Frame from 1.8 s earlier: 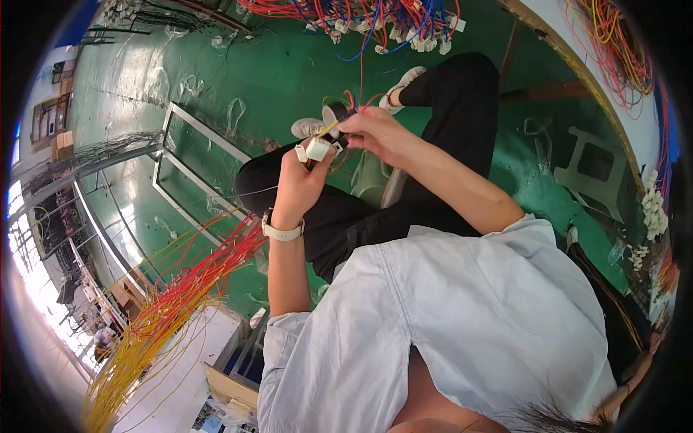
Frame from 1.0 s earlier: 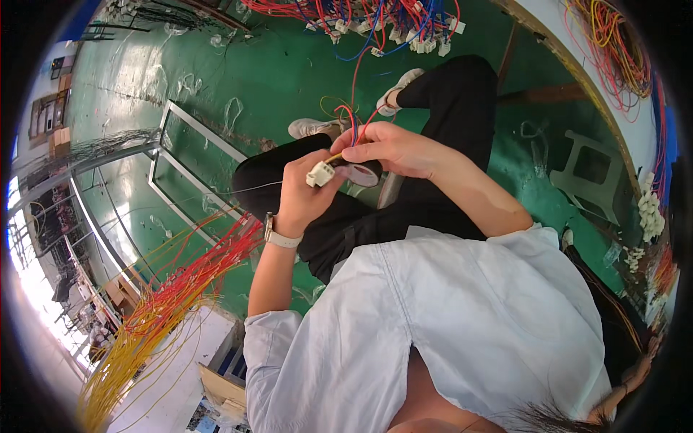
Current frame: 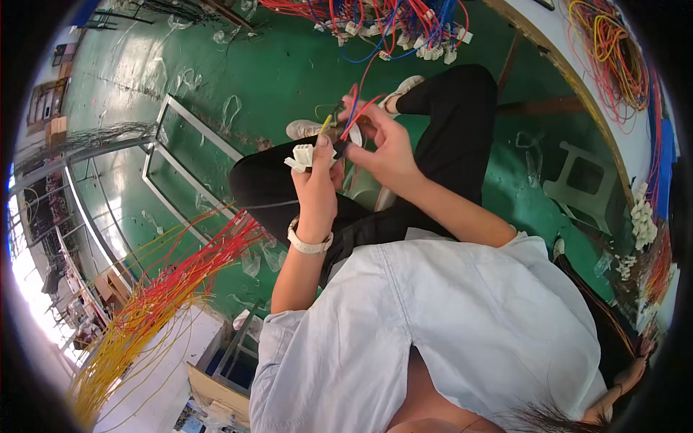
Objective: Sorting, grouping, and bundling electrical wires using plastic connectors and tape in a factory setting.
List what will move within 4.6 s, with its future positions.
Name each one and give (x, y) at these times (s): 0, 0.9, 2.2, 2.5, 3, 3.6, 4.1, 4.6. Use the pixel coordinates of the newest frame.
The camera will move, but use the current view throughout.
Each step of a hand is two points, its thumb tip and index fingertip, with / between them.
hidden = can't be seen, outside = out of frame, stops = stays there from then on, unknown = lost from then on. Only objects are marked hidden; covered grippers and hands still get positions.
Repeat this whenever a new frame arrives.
multicolored wire harness with white connectors: (319, 153) (317, 158) (320, 171) (316, 173) (319, 176) (317, 188) (310, 192) (339, 158)
black electrical tape roll: (355, 133) (353, 170) (338, 119) (381, 172) (324, 103) (370, 136) (345, 106) (352, 108)
left hand: (318, 137)/(329, 147) (316, 144)/(323, 161) (313, 158)/(319, 173) (301, 161)/(311, 168) (306, 165)/(315, 180) (304, 176)/(313, 194) (304, 190)/(314, 187) (352, 163)/(363, 157)
right hand: (344, 148)/(346, 101) (358, 161)/(354, 149) (358, 146)/(339, 123) (372, 152)/(349, 150) (349, 130)/(334, 94) (368, 152)/(345, 116) (368, 114)/(332, 84) (361, 136)/(345, 88)

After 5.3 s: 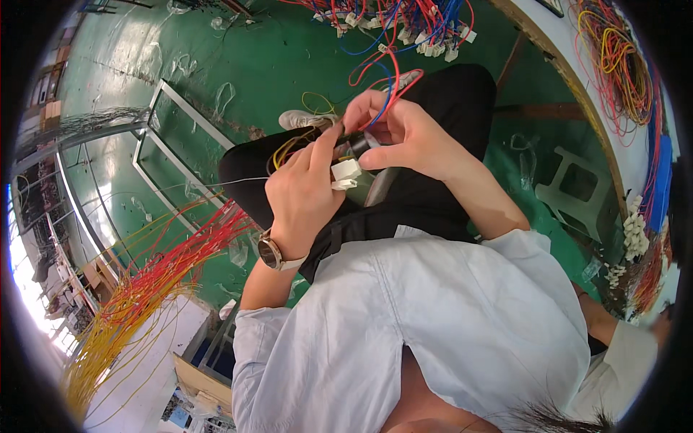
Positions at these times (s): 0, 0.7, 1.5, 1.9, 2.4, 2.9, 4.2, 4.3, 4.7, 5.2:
multicolored wire harness with white connectors: (341, 160) (347, 163) (320, 137) (323, 151) (339, 138) (357, 152) (333, 187) (332, 185) (318, 185) (357, 183)
black electrical tape roll: (363, 144) (362, 130) (359, 165) (366, 153) (363, 133) (377, 144) (369, 131) (350, 119) (364, 164) (393, 142)
left hand: (329, 171)/(337, 127) (352, 165)/(369, 172) (318, 133)/(334, 143) (331, 152)/(336, 166) (353, 146)/(351, 147) (345, 158)/(353, 131) (336, 186)/(336, 202) (330, 190)/(332, 204) (320, 186)/(328, 187) (369, 188)/(368, 207)
right hand: (363, 163)/(349, 132) (379, 141)/(349, 114) (340, 118)/(320, 123) (340, 123)/(333, 129) (360, 95)/(340, 107) (361, 119)/(356, 127) (368, 154)/(348, 97) (363, 153)/(343, 100) (366, 185)/(356, 156) (393, 171)/(369, 115)

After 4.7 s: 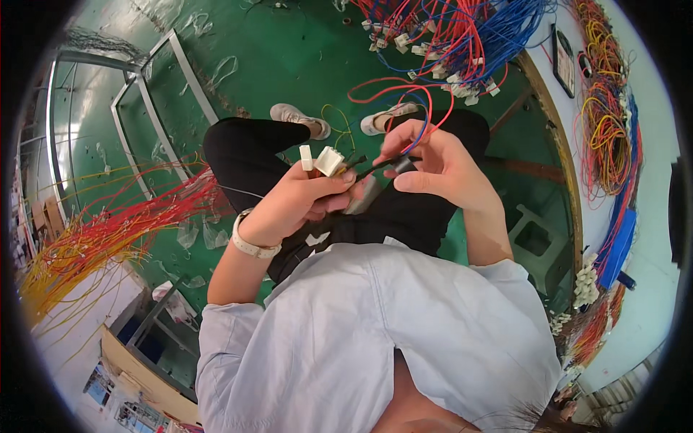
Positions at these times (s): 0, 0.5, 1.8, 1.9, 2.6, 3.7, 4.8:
multicolored wire harness with white connectors: (349, 171) (395, 179) (378, 160) (376, 160) (382, 148) (383, 155) (324, 177)
black electrical tape roll: (403, 165) (436, 152) (405, 167) (402, 171) (398, 162) (418, 162) (586, 82)
left hand: (349, 173)/(352, 177) (405, 186)/(396, 204) (375, 170)/(372, 179) (373, 177)/(371, 182) (385, 152)/(385, 151) (381, 152)/(378, 169) (321, 159)/(327, 179)
right hand: (401, 183)/(395, 155) (426, 178)/(429, 124) (423, 134)/(394, 122) (409, 145)/(389, 131) (400, 174)/(407, 140) (406, 170)/(404, 149) (376, 169)/(372, 160)

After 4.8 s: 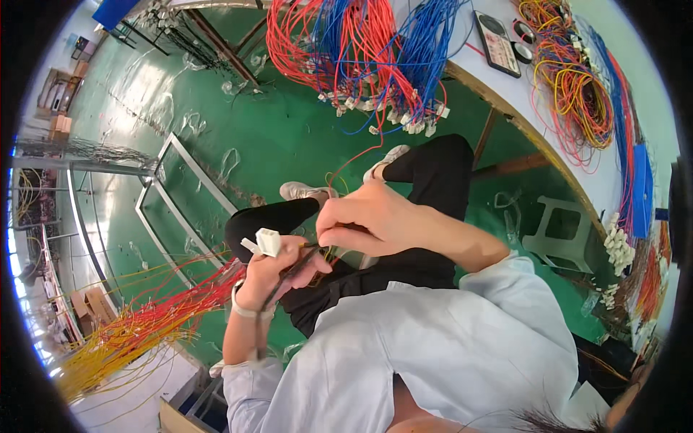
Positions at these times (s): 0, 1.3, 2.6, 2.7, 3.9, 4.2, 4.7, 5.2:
multicolored wire harness with white connectors: (298, 251) (231, 280) (353, 179) (351, 163) (193, 301) (219, 233) (254, 228) (241, 275)
left hand: (294, 238)/(305, 250) (179, 292)/(173, 274) (368, 173)/(383, 165) (367, 154)/(387, 149) (139, 291)/(143, 289) (190, 221)/(199, 219) (222, 223)/(239, 222) (236, 264)/(264, 272)
right hand: (331, 236)/(326, 229) (365, 167)/(359, 172) (401, 169)/(396, 183) (392, 175)/(388, 178) (530, 196)/(528, 199) (424, 181)/(420, 164) (385, 194)/(378, 196) (280, 175)/(269, 150)

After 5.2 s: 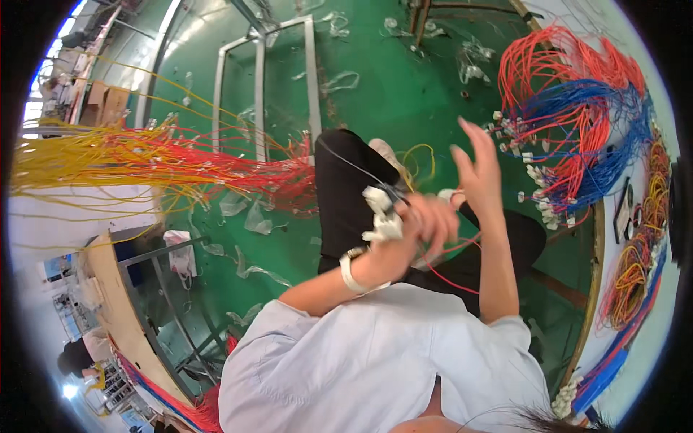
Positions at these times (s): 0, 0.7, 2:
multicolored wire harness with white connectors: (401, 216) (360, 122) (352, 143)
left hand: (417, 206)/(424, 233) (349, 75)/(370, 69) (340, 95)/(363, 110)
right hand: (456, 154)/(464, 126) (444, 196)/(450, 208) (488, 195)/(488, 202)

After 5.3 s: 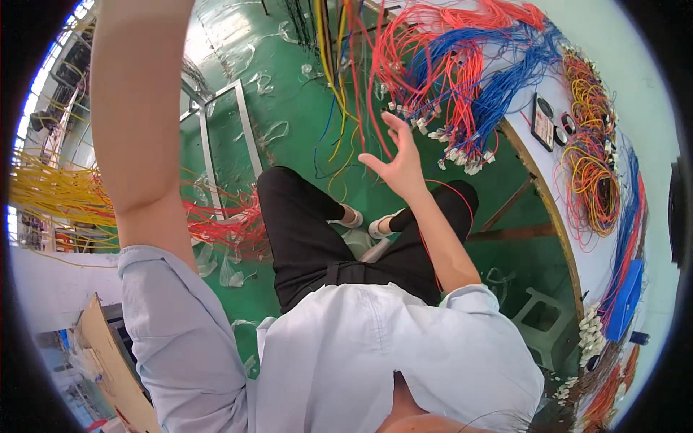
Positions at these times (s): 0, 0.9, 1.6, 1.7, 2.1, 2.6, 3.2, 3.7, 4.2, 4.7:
multicolored wire harness with white connectors: hidden outside (364, 123) (359, 121) (290, 73) (268, 46) (289, 138) (341, 122) (326, 118) (274, 112)
right hand: (365, 156)/(388, 116) (324, 119)/(328, 109) (338, 133)/(333, 142) (338, 138)/(335, 145) (345, 159)/(374, 114) (312, 152)/(321, 121) (397, 131)/(394, 144) (340, 140)/(341, 145) (330, 144)/(333, 139) (377, 171)/(378, 167)

